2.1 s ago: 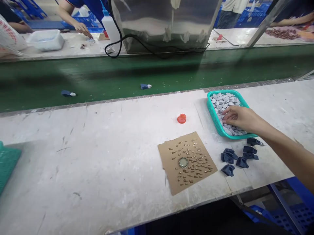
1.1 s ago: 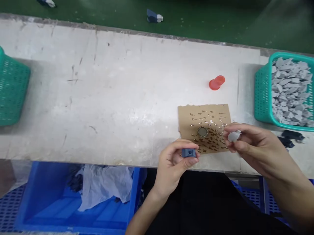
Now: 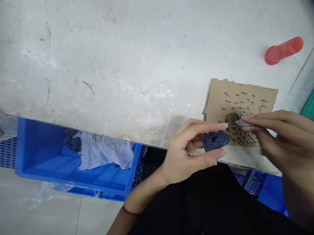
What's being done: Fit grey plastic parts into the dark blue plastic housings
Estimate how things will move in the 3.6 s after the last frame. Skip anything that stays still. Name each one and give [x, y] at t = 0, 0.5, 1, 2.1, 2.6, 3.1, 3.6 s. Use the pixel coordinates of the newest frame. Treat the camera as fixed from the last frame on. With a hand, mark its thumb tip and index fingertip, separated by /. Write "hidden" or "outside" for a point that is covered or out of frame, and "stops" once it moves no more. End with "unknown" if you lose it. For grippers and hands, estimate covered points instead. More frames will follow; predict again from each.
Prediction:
dark blue plastic housing: [215, 140] [212, 140] [221, 150] hidden hidden hidden hidden
small grey plastic part: [245, 122] [245, 137] [246, 151] hidden hidden hidden hidden
dark blue plastic housing: hidden hidden hidden hidden hidden [151, 130] [239, 140]
left hand: [230, 161]/[230, 128] [226, 157]/[222, 138] [237, 174]/[235, 148] unknown

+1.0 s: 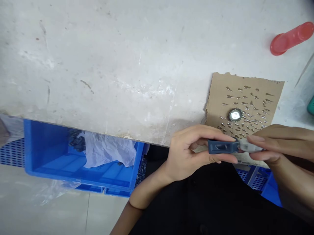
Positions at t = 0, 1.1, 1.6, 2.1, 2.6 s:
dark blue plastic housing: hidden hidden hidden [151, 128] [242, 136]
right hand: [262, 152]/[248, 141] outside unknown

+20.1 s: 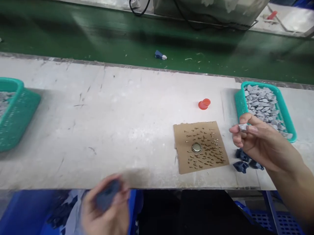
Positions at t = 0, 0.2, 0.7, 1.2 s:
dark blue plastic housing: [107, 195] [176, 166] [170, 160] [169, 155]
small grey plastic part: [243, 127] [234, 136] [226, 151] [218, 153]
left hand: [131, 184]/[126, 170] [189, 180]/[181, 165] [167, 163]/[174, 155] [163, 157]/[172, 149]
right hand: [244, 126]/[238, 126] [235, 130]/[225, 137] [225, 154]/[220, 148] [219, 159]/[214, 152]

